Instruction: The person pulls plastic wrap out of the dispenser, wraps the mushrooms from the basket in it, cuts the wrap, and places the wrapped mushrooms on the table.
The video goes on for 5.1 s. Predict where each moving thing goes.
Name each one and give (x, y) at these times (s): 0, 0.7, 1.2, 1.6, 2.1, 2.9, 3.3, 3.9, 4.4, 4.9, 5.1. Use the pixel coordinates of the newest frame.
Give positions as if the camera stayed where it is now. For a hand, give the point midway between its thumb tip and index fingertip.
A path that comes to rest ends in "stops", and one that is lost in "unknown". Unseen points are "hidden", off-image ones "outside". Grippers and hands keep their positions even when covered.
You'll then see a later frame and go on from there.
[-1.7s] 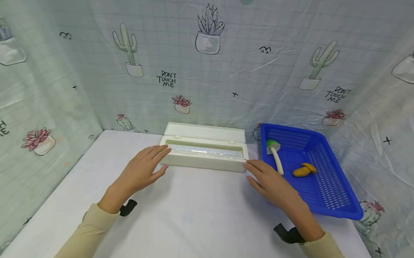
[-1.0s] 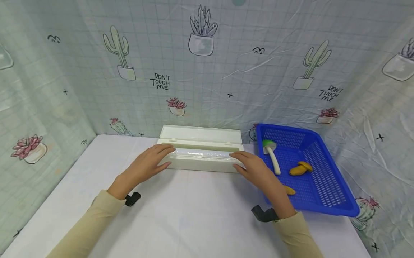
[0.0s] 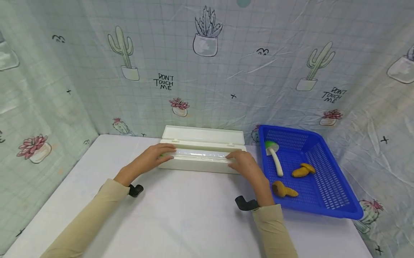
clear plastic wrap: (201, 154) (201, 149) (202, 146) (203, 145) (203, 143) (203, 141) (204, 141) (206, 140) (204, 138) stops
left hand: (172, 155) (172, 145) (174, 139) (173, 136) (171, 130) (170, 127) (170, 128) (173, 126) (168, 123) (169, 120) (169, 118)
right hand: (226, 162) (227, 147) (228, 142) (230, 140) (232, 135) (234, 129) (236, 126) (239, 123) (238, 120) (240, 118) (241, 117)

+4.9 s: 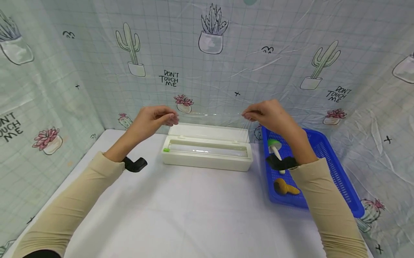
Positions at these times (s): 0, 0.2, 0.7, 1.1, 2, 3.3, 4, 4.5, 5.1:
left hand: (174, 116) (174, 114) (173, 111) (172, 110) (171, 121) (169, 124) (167, 118) stops
right hand: (244, 115) (244, 115) (246, 113) (247, 114) (254, 128) (255, 119) (258, 114) (260, 116) (262, 115)

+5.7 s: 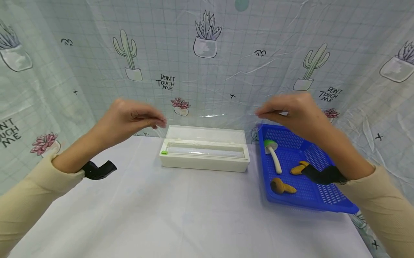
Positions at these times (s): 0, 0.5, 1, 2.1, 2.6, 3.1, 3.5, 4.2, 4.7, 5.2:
clear plastic wrap: (208, 133) (209, 159) (207, 199) (204, 202) stops
left hand: (160, 125) (158, 170) (165, 229) (167, 224) (168, 220) (168, 215) stops
right hand: (260, 117) (263, 169) (245, 239) (233, 238) (235, 236) (235, 234) (236, 232) (272, 200) (283, 176) (280, 179)

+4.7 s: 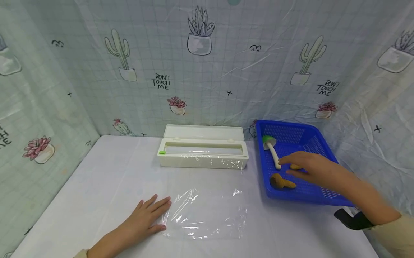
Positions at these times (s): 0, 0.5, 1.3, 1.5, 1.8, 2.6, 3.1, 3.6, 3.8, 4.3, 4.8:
yellow mushroom with dark-tipped cap: (281, 183) (281, 183) (281, 179) (280, 173) (279, 159) (273, 147) (270, 149) (263, 152) (260, 154) (256, 159) (249, 166)
right hand: (282, 172) (279, 175) (274, 178) (273, 172) (271, 155) (266, 149) (263, 152) (259, 154) (257, 157) (252, 162) (244, 168)

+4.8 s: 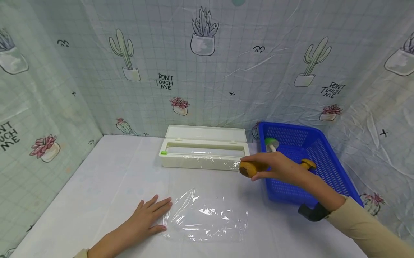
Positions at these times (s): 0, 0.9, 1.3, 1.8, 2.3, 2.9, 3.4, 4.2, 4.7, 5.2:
yellow mushroom with dark-tipped cap: (251, 168) (239, 176) (235, 178) (230, 183) (214, 202) (204, 218) (208, 220) stops
right hand: (246, 170) (233, 178) (229, 180) (223, 185) (207, 203) (198, 223) (219, 225) (242, 243) (242, 242) (244, 236)

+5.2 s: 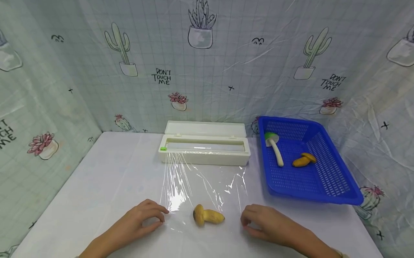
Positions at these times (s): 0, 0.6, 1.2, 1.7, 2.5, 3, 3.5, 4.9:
clear plastic wrap: (204, 195) (204, 188) (202, 185) (203, 179) (197, 180) (195, 182) stops
yellow mushroom with dark-tipped cap: (208, 216) (206, 202) (208, 196) (209, 185) stops
left hand: (160, 224) (164, 205) (168, 185) (167, 178) (166, 174) (169, 183) (167, 177) (171, 183)
right hand: (244, 230) (238, 203) (230, 183) (237, 180) (225, 186) (216, 192) (212, 182) (162, 147)

